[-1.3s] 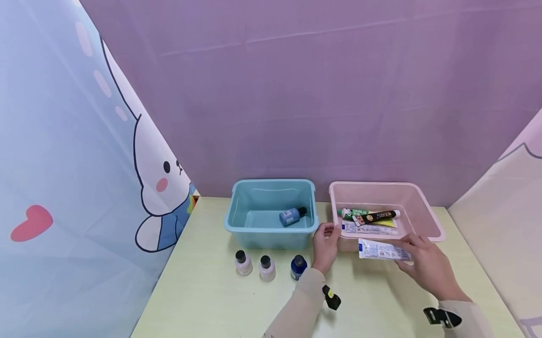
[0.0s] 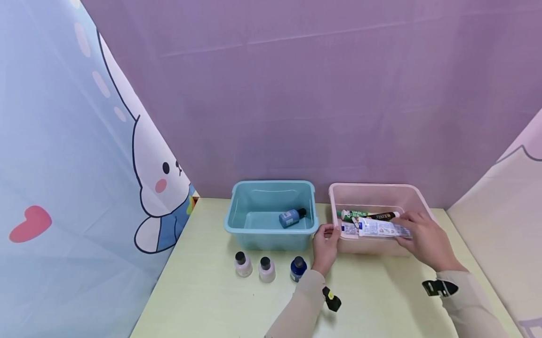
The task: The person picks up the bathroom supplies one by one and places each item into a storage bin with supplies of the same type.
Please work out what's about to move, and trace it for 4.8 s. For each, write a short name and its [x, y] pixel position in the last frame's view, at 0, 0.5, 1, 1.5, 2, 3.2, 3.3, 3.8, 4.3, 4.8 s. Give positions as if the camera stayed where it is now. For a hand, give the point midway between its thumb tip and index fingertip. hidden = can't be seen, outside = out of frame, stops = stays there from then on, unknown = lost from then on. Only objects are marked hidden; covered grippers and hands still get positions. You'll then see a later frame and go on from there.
white and blue toothpaste tube: [385, 228] [378, 221] [371, 213] [372, 210] [369, 210] [374, 230] stops
right hand: [393, 230] [388, 221] [382, 215] [382, 210] [377, 211] [377, 206] [376, 207] [376, 209] [374, 215] [370, 221]

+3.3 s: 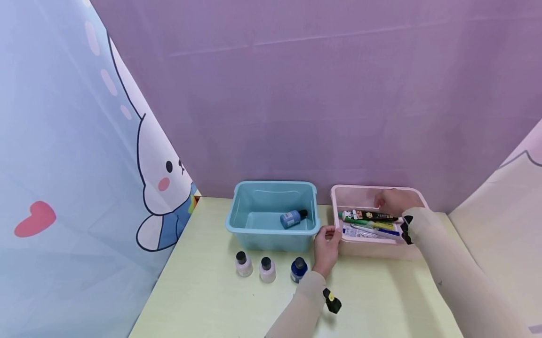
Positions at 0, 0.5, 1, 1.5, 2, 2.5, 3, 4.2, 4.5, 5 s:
left hand: [338, 228] [337, 228] [337, 228] [337, 235] [339, 254] [315, 262] [274, 254] [240, 256] stops
right hand: [377, 209] [378, 212] [375, 217] [371, 224] [365, 225] [346, 224] [323, 220] [314, 221] stops

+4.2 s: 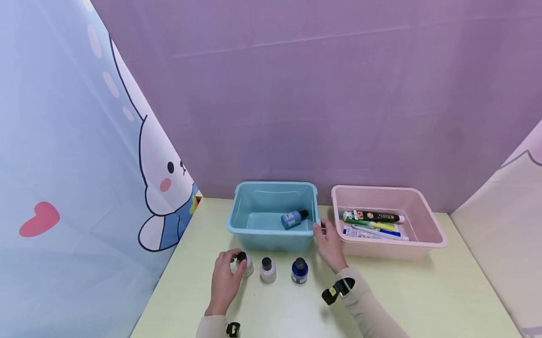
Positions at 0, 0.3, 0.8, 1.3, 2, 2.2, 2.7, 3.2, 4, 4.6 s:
pale pink bottle with black cap: [245, 265] [245, 265] [245, 265] [245, 265] [243, 264] [242, 263] [240, 257] [240, 251] [241, 243] [239, 238]
left hand: [241, 256] [241, 257] [243, 257] [243, 257] [241, 257] [240, 255] [238, 249] [236, 243] [238, 234] [236, 228]

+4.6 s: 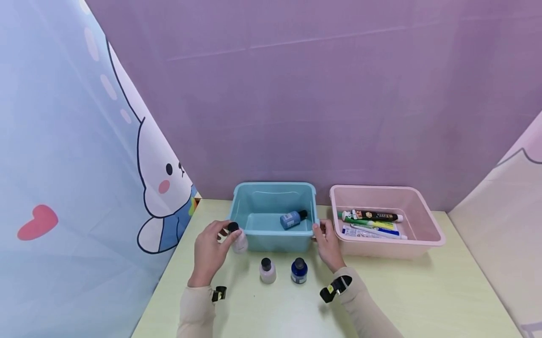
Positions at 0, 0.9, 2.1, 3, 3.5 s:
pale pink bottle with black cap: [238, 238] [238, 226] [245, 209] [250, 206] [251, 205]
left hand: [235, 228] [235, 217] [244, 198] [249, 199] [250, 199]

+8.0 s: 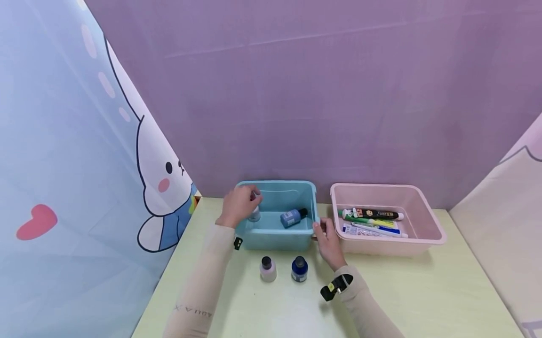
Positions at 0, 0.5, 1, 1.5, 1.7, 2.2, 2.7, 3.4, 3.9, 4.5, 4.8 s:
left hand: [259, 197] [253, 204] [249, 217] [258, 237] [261, 242] [267, 254] [270, 260] [268, 263] [267, 263] [265, 261] [264, 259]

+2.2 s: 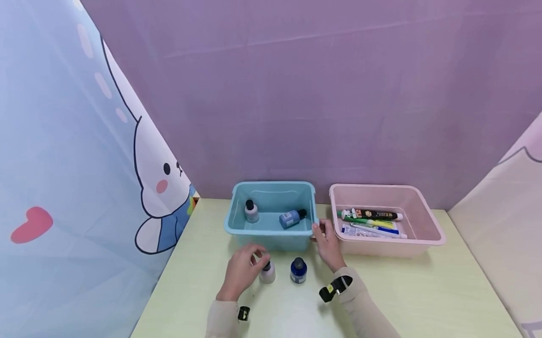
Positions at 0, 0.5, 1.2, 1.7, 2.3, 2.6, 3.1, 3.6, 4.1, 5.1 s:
pale pink bottle with black cap: [267, 271] [267, 270] [267, 271] [267, 270] [265, 270] [264, 268] [262, 263] [260, 256] [258, 253] [257, 246]
left hand: [266, 255] [268, 262] [267, 265] [266, 264] [264, 263] [263, 260] [259, 255] [257, 249] [254, 246] [254, 239]

